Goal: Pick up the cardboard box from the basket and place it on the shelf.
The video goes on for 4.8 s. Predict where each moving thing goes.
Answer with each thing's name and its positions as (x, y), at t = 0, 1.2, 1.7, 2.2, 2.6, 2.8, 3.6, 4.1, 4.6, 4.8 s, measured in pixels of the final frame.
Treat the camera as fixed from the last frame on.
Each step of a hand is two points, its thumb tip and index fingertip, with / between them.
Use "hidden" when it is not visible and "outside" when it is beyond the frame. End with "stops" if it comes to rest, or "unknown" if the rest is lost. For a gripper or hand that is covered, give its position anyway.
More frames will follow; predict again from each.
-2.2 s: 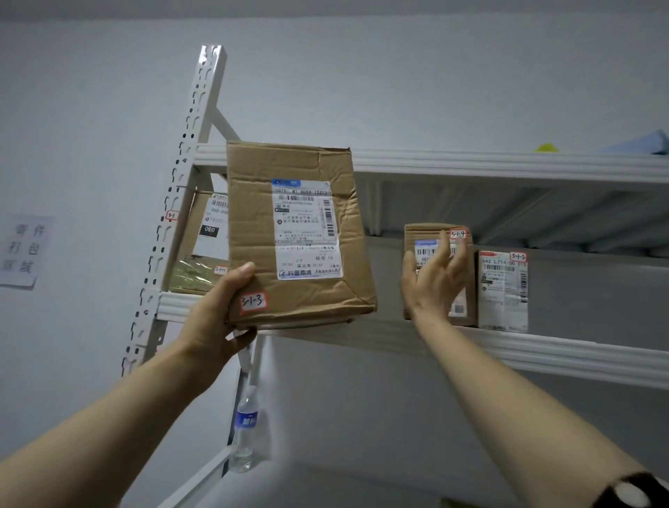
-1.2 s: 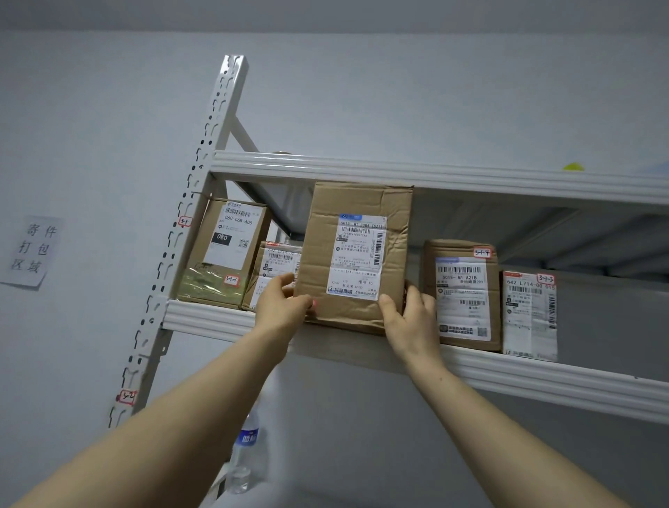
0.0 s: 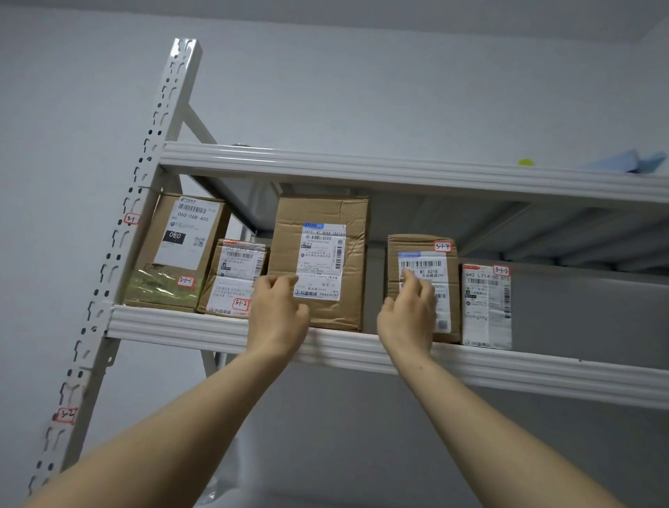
medium brown box with blue-marked label: (423, 286) (410, 281) (411, 284) (411, 284) (411, 284) (411, 284) hidden hidden hidden hidden
small box covered in white label: (486, 306) (486, 306) (489, 305) (469, 301) (463, 301) (465, 302) hidden hidden hidden hidden
left hand: (299, 302)/(293, 274) (394, 300)/(383, 290) (483, 313)/(492, 323) (466, 302)/(456, 311) (436, 309)/(438, 299) (449, 311)/(450, 296) unknown
right hand: (394, 297)/(408, 267) (436, 322)/(442, 302) (511, 307)/(513, 311) (475, 315)/(478, 316) (479, 322)/(477, 318) (484, 325)/(487, 314) unknown

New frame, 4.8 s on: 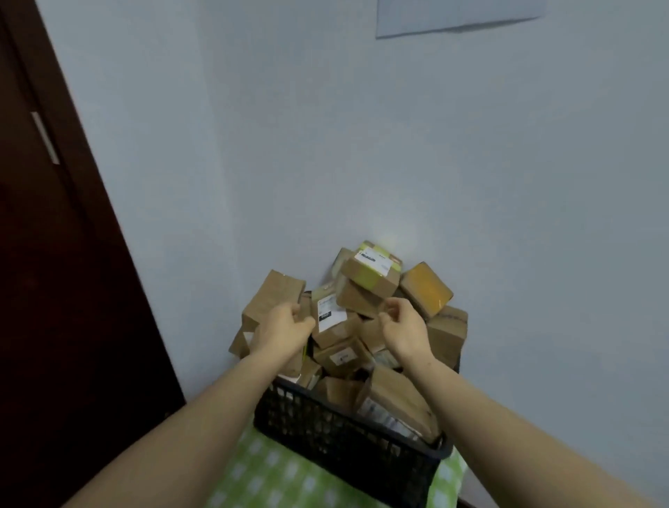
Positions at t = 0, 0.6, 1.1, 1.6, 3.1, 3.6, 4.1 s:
box with crossed yellow-green tape: (373, 268) (373, 262) (345, 250) (170, 283) outside hidden hidden
left hand: (311, 318)/(299, 306) (355, 269)/(350, 269) (328, 286)/(326, 288) (143, 370)/(143, 343) unknown
right hand: (382, 311)/(386, 300) (387, 278)/(391, 286) (367, 299)/(364, 286) (215, 344)/(218, 318) outside unknown

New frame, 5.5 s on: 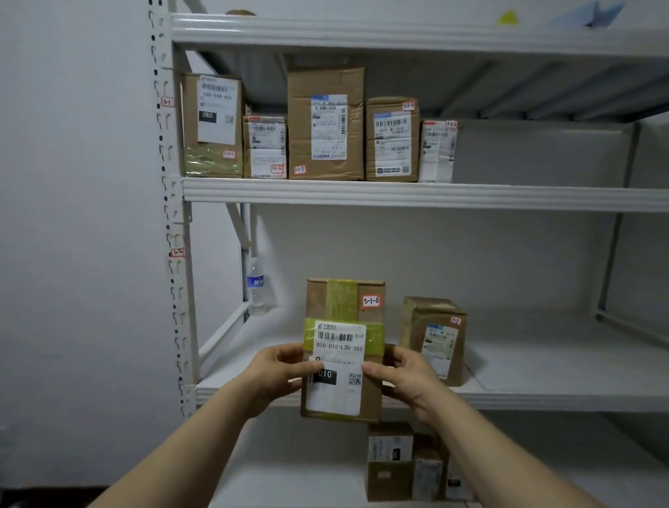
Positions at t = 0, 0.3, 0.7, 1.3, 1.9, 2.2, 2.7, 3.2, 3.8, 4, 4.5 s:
box with crossed yellow-green tape: (344, 350) (370, 322) (422, 252) (601, 146) (553, 121) (509, 134) (498, 137) (500, 137) (502, 146) (502, 146) hidden
left hand: (321, 368)/(323, 354) (346, 342)/(343, 328) (400, 290)/(399, 281) (546, 207)/(533, 176) (471, 158)/(478, 149) (449, 170)/(456, 169) (447, 176)/(456, 176) (456, 171)/(462, 172) (550, 242)/(550, 230) (630, 318)/(628, 296) unknown
right hand: (359, 370)/(363, 352) (382, 345)/(384, 328) (429, 309)/(434, 297) (584, 205)/(580, 190) (532, 161)/(536, 146) (500, 167)/(499, 157) (491, 168)/(485, 162) (490, 169)/(501, 153) (593, 222)/(605, 213) outside unknown

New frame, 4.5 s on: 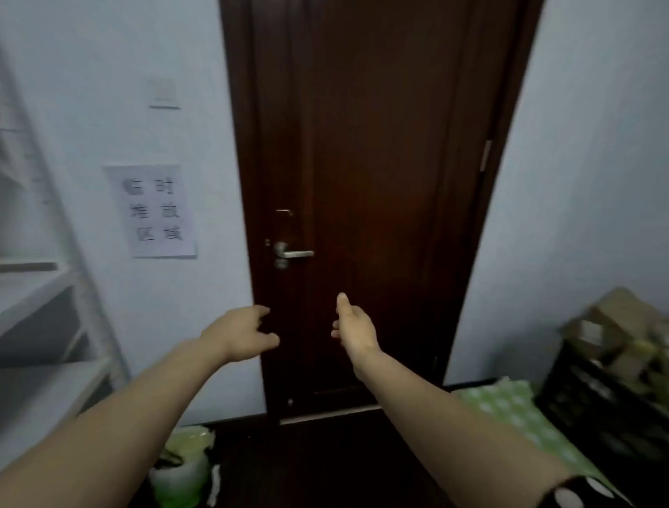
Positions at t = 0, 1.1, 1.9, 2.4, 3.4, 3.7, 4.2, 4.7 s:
creased brown cardboard box: (621, 315) (666, 288) (641, 253) (556, 236) (470, 257) (473, 258) (474, 262) (390, 253)
left hand: (278, 338)/(267, 306) (662, 334)/(608, 288) (590, 286)/(530, 274) (475, 318)/(476, 247) (409, 273)/(385, 266) (421, 281)/(382, 272) (411, 289)/(376, 272) (332, 286)/(299, 274)
right hand: (342, 296)/(335, 309) outside (636, 287)/(625, 297) (524, 233)/(486, 254) (444, 270)/(416, 237) (441, 273)/(412, 239) (439, 275)/(407, 238) (362, 269)/(343, 253)

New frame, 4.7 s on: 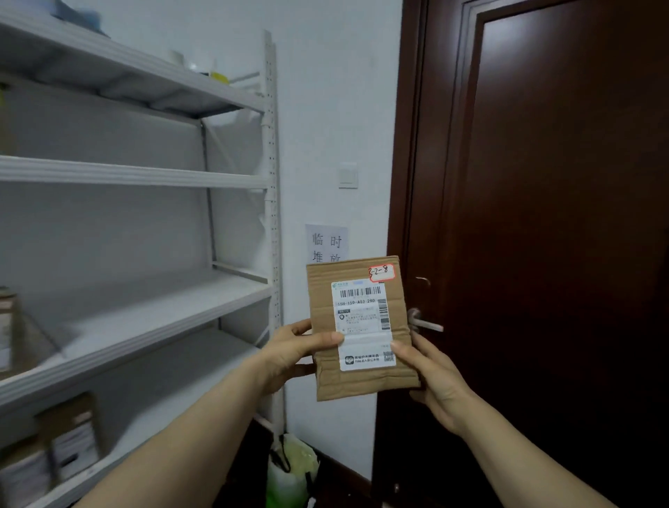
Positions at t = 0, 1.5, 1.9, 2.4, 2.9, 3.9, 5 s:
creased brown cardboard box: (361, 328) (178, 297) (178, 283) (167, 284) (161, 287) (167, 292) (167, 292)
left hand: (346, 346)/(339, 329) (169, 327)/(145, 309) (167, 317)/(150, 292) (164, 315)/(149, 303) (154, 319)/(139, 307) (216, 355)/(214, 345) unknown
right hand: (386, 344)/(389, 326) (188, 307)/(194, 301) (191, 299)/(190, 287) (182, 304)/(180, 291) (180, 306)/(177, 301) (249, 346)/(262, 345) unknown

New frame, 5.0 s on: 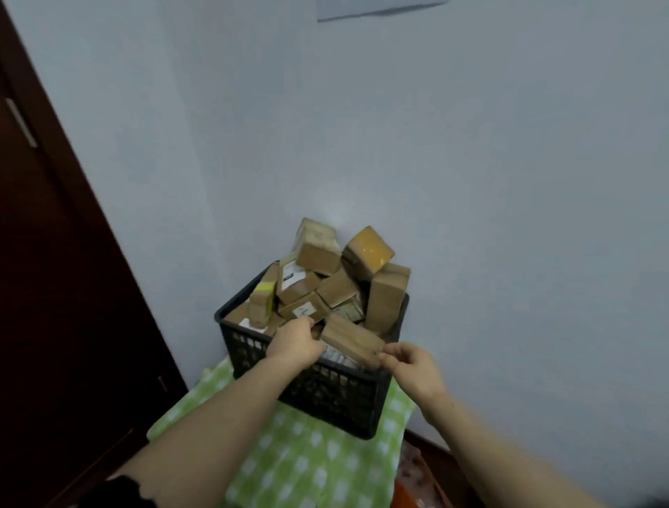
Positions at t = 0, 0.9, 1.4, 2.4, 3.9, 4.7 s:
small box with orange tape: (367, 252) (379, 234) (382, 234) (190, 297) outside hidden
left hand: (321, 340)/(311, 321) (389, 263)/(357, 219) (384, 273)/(326, 224) (164, 296)/(170, 300) outside unknown
right hand: (379, 356)/(382, 353) (418, 288)/(416, 287) (377, 244)/(366, 248) (199, 299)/(187, 285) outside/(0, 363) unknown

